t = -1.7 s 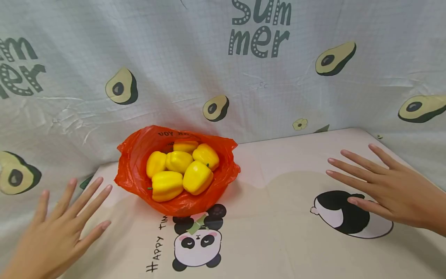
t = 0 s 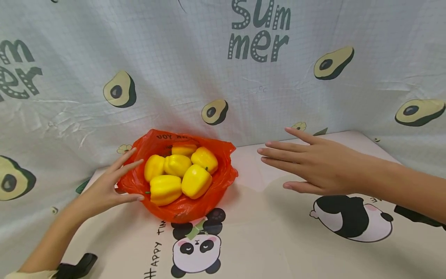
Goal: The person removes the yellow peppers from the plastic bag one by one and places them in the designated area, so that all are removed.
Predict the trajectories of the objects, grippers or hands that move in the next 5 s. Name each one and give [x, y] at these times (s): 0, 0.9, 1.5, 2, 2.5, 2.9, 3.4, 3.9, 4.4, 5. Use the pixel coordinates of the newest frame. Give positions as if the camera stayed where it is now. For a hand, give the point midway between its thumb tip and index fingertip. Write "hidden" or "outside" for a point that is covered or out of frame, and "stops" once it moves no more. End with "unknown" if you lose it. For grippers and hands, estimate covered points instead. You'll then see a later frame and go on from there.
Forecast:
right hand: [270, 175] [233, 163] [211, 163] [191, 164] [171, 163] [168, 160] [167, 167] [172, 167] [173, 168] [171, 180]

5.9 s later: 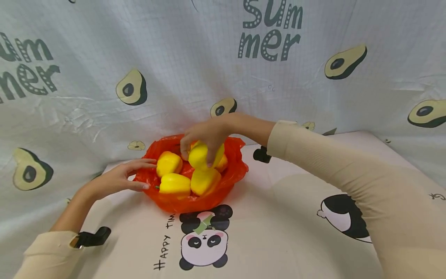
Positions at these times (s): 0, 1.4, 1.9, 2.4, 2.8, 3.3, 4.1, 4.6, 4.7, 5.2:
yellow bell pepper: [206, 155] [254, 140] [265, 136] [271, 135] [273, 136] [275, 136] [272, 139] [271, 141] stops
right hand: [194, 164] [247, 144] [259, 139] [265, 137] [268, 137] [271, 136] [267, 139] [264, 140] [264, 141] [264, 143]

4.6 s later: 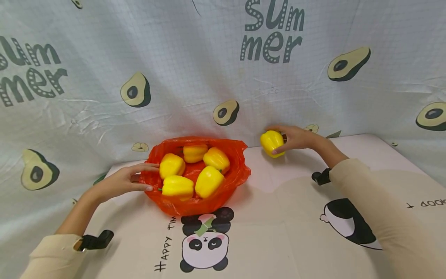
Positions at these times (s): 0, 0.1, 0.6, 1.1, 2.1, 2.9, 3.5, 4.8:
right hand: [266, 142] [266, 143] [266, 146] [264, 146] [265, 148] [260, 142] [244, 146] [190, 166]

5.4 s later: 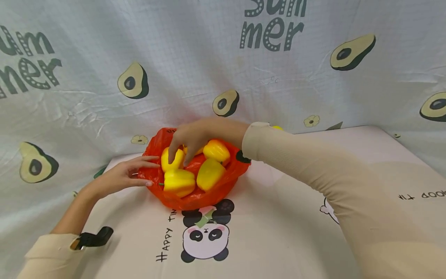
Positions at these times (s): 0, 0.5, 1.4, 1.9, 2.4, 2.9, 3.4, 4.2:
yellow bell pepper: [179, 183] [179, 183] [177, 178] [179, 172] [178, 167] [183, 163] [191, 156] [216, 140]
right hand: [174, 166] [170, 179] [172, 183] [176, 173] [175, 169] [181, 164] [189, 156] [214, 138]

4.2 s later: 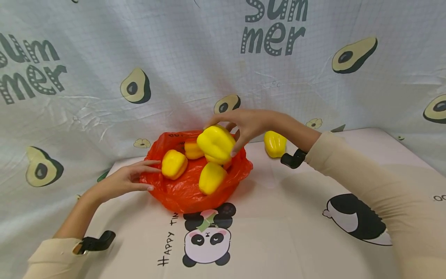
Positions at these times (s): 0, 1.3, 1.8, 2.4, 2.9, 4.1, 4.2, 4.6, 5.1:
yellow bell pepper: [217, 144] [248, 125] [264, 123] [276, 124] [285, 123] [294, 123] [295, 124] [295, 126] [295, 132]
right hand: [215, 142] [248, 126] [263, 124] [275, 125] [283, 124] [294, 123] [294, 124] [294, 125] [293, 130]

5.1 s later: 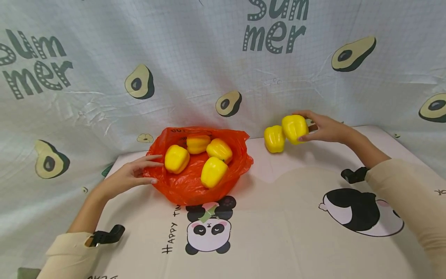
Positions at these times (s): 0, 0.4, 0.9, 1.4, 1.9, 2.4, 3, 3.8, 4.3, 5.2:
yellow bell pepper: [295, 129] [299, 135] [301, 136] [299, 138] stops
right hand: [292, 127] [297, 132] [299, 134] [298, 136] [296, 138] [296, 137] [299, 136] [297, 136] [298, 134] [275, 138]

